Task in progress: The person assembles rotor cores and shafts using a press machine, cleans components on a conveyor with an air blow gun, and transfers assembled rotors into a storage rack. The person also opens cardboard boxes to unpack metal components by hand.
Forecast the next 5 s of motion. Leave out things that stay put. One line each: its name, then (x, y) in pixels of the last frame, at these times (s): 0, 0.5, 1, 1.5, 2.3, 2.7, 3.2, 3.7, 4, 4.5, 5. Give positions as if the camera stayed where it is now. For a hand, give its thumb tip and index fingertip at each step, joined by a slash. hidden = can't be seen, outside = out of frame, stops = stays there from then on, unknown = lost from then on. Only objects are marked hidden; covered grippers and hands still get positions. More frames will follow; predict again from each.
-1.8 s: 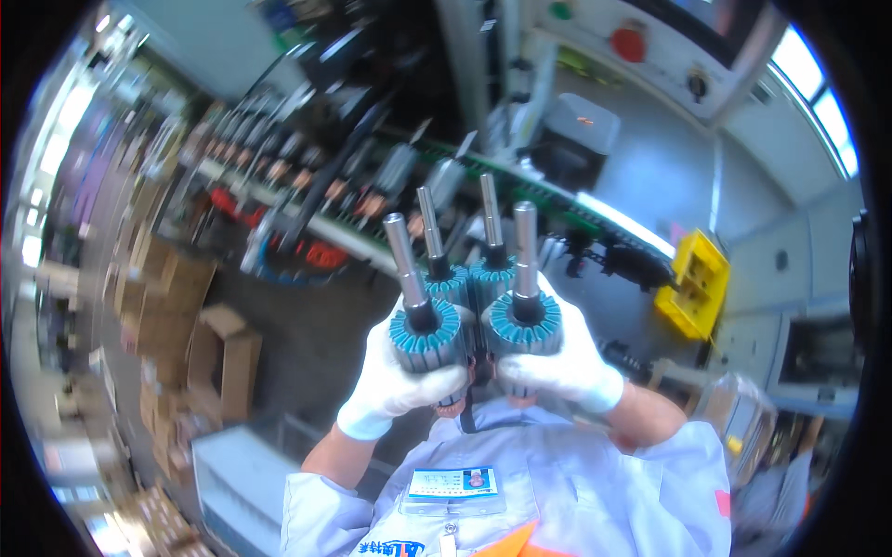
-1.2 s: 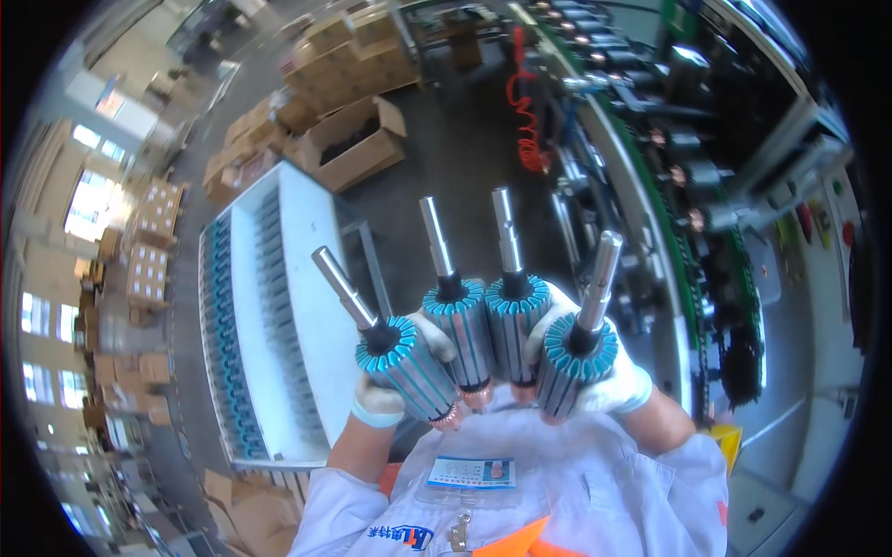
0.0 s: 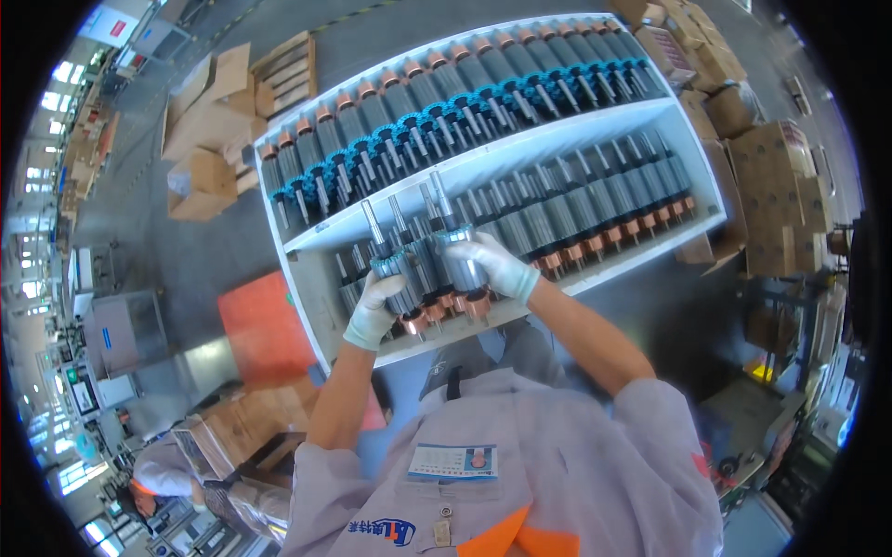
bunch of three rotors with teal insulation: outside outside outside outside outside outside outside outside (572, 552) (441, 363) (370, 297)
left hand: (400, 281)/(412, 257) (412, 279)/(412, 272) (411, 297)/(390, 289) (371, 266)/(359, 250) outside outside outside outside (543, 544)/(556, 522) (424, 379)/(425, 345) (363, 314)/(367, 299)
right hand: (448, 247)/(435, 247) (438, 264)/(460, 255) (467, 253)/(484, 237) (473, 244)/(471, 221) outside outside outside outside outside/(584, 538) (451, 398)/(464, 352) (381, 312)/(390, 286)

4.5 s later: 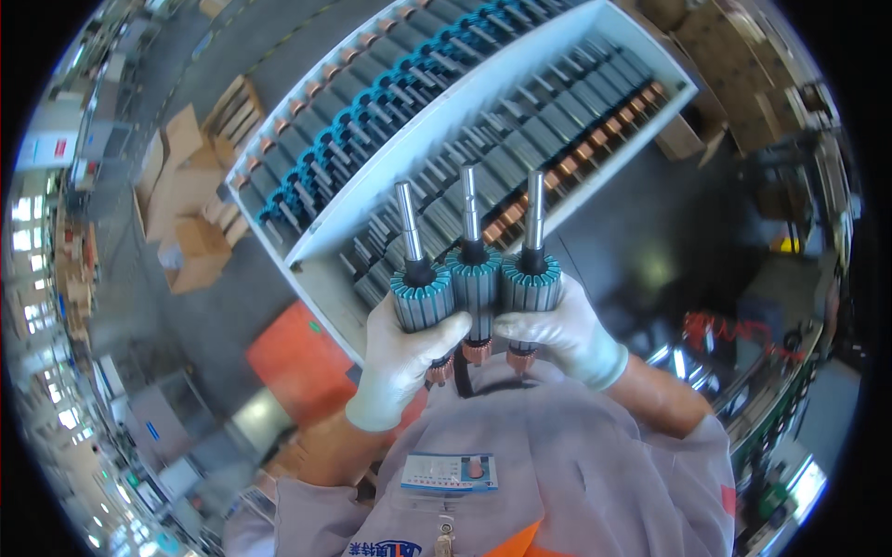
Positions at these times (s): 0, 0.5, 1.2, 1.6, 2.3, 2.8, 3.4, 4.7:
bunch of three rotors with teal insulation: (475, 290) (382, 269) (376, 290) (378, 294) (366, 287) hidden hidden hidden
left hand: (463, 318)/(453, 285) (382, 290)/(382, 277) (377, 299)/(373, 299) (381, 320)/(353, 317) (358, 299)/(347, 275) (361, 244)/(341, 226) (765, 202)/(760, 198) (845, 300)/(841, 301)
right hand: (500, 324)/(496, 274) (398, 280)/(401, 254) (381, 294)/(397, 268) (400, 268)/(390, 256) (381, 266)/(369, 260) (579, 198)/(569, 182) (776, 246)/(770, 241) (845, 336)/(841, 357)

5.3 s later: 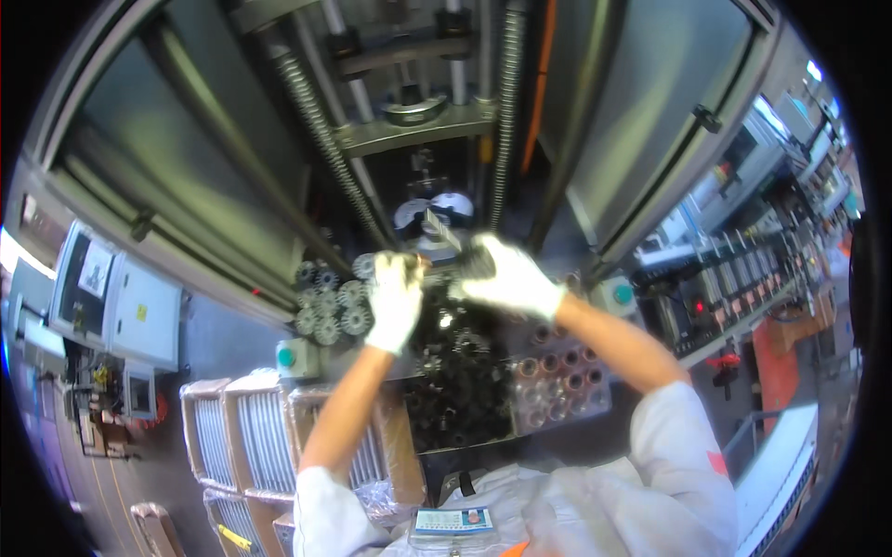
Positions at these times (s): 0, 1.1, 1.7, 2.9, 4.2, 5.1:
copper commutator ring: (418, 265) (425, 222) (430, 220) hidden hidden hidden
assembled rotor with black end caps: (471, 259) (664, 307) stops
black plastic end insulator: (389, 349) (389, 349) (377, 348) (426, 185) (425, 195) (425, 195)
slotted steel rotor core: (328, 331) (328, 331) (328, 331) (372, 329) (418, 150) hidden
black plastic end insulator: hidden hidden hidden hidden (410, 304) (450, 315)
left hand: (422, 268)/(411, 265) (439, 242)/(428, 219) (294, 366)/(289, 351) (369, 352)/(350, 342) (425, 164)/(418, 135) (372, 414)/(364, 413)
right hand: (467, 286)/(477, 252) (647, 327)/(651, 301) (382, 361)/(379, 356) (435, 181)/(430, 164) (426, 325)/(413, 316) (454, 321)/(440, 306)

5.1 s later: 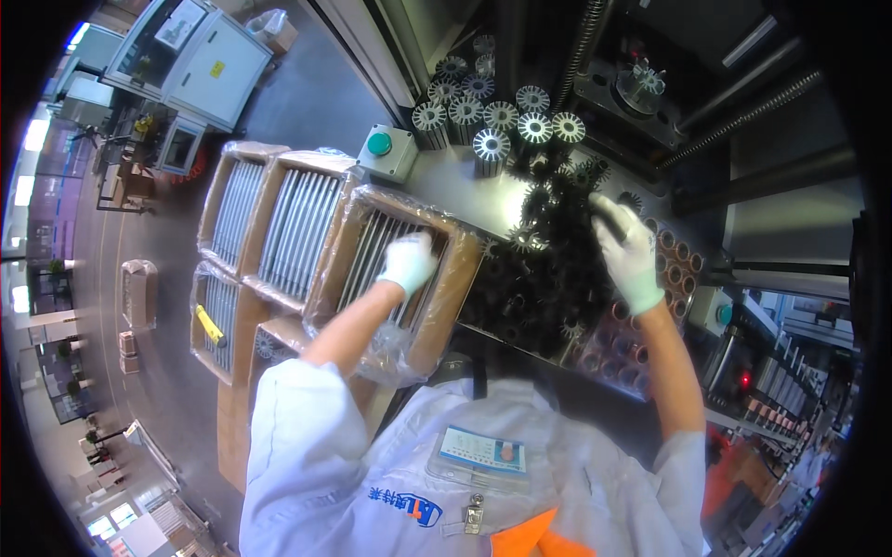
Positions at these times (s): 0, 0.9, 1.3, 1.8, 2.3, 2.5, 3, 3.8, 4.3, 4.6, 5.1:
black plastic end insulator: (599, 213) (653, 79) (644, 74) (644, 74) (644, 74) (644, 74) (644, 74) hidden hidden hidden hidden
steel rotor shaft: hidden hidden (416, 250) (394, 290) (665, 1) outside outside hidden hidden hidden hidden
left hand: (431, 253)/(423, 248) (435, 264)/(433, 249) (436, 249)/(431, 235) (403, 325)/(404, 316) (682, 41)/(676, 41) (689, 7)/(683, 9) (687, 16)/outside (551, 438)/(550, 405) (361, 494)/(341, 482) (288, 513)/(274, 511) (335, 516)/(339, 516)
right hand: (598, 221)/(595, 197) (665, 86)/(658, 71) (671, 76)/(663, 53) (673, 125)/(676, 91) (668, 322)/(678, 302) (666, 367)/(673, 350) (744, 334)/(752, 316) (715, 308)/(715, 295) (442, 459)/(427, 449) (305, 507)/(294, 502) (296, 492)/(271, 479)

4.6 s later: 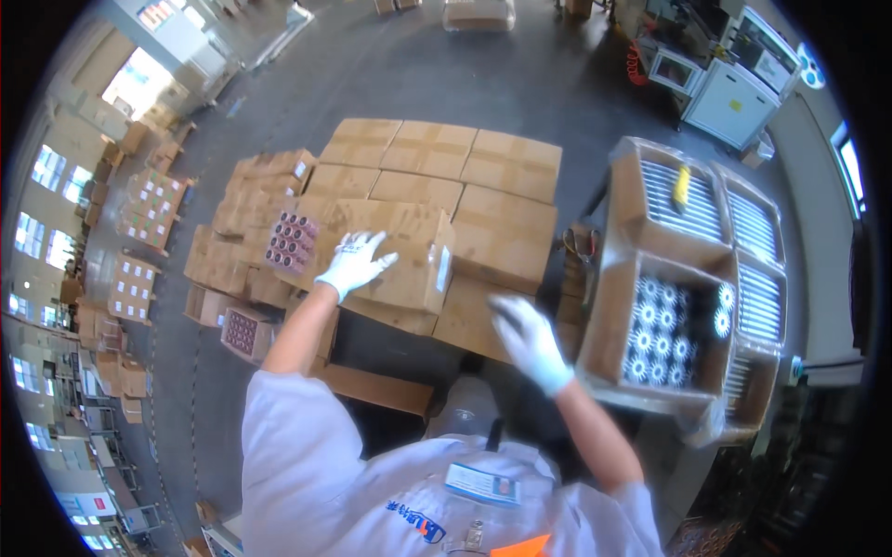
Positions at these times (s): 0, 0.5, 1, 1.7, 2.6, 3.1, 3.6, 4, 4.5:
cardboard box of rotor cores: (390, 258) (379, 249) (381, 247) (379, 225) (383, 243) (386, 248) stops
clear plastic liner: hidden hidden hidden (343, 185) (343, 185) (343, 185) (335, 198) (326, 174) (383, 242)
left hand: (393, 254)/(380, 225) (383, 317)/(375, 318) (367, 252)/(368, 209) (357, 176)/(370, 171) (342, 322)/(333, 265) (351, 313)/(330, 264) (304, 207)/(310, 206) (264, 239)/(269, 244) (338, 313)/(355, 307)
right hand: (498, 323)/(495, 301) (426, 262)/(433, 220) (442, 254)/(428, 235) (452, 182)/(432, 165) (398, 253)/(391, 234) (487, 216)/(452, 191) (423, 232)/(423, 195) (464, 218)/(470, 214) (523, 362)/(533, 344)

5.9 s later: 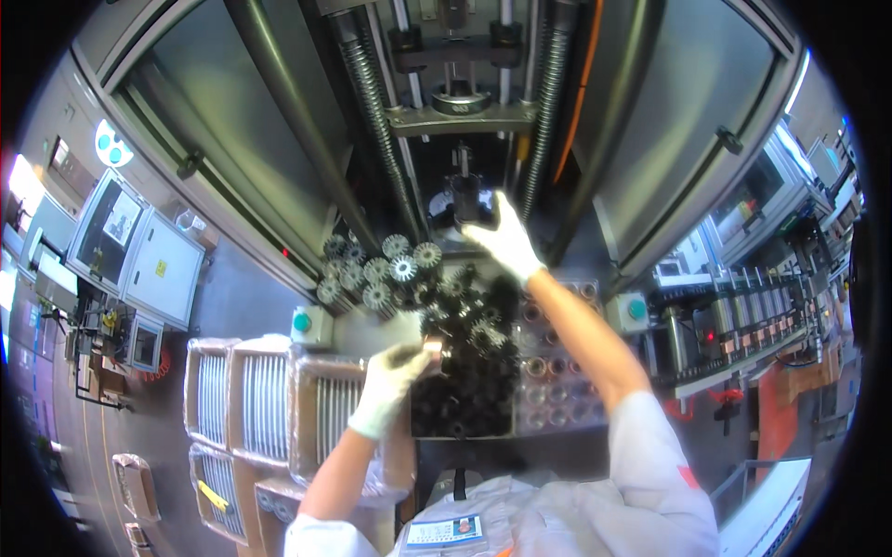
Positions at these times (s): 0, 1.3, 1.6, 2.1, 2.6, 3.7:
copper commutator ring: (433, 350) (448, 213) (461, 212) (467, 214) (467, 214) hidden
assembled rotor with black end caps: (466, 198) (688, 323) (679, 335) stops
black plastic end insulator: hidden hidden hidden (485, 327) (403, 296) (465, 179)
slotted steel rotor core: (376, 297) (376, 297) (376, 297) (376, 297) (375, 298) (398, 274)
left hand: (428, 353)/(431, 350) (459, 212)/(442, 205) (467, 239)/(463, 214) (334, 282)/(332, 248) (369, 316)/(368, 290) (396, 288)/(379, 275)
right hand: (467, 233)/(498, 192) (679, 314)/(695, 304) (681, 338)/(689, 317) (497, 346)/(492, 326) (407, 306)/(410, 301) (476, 177)/(466, 168)

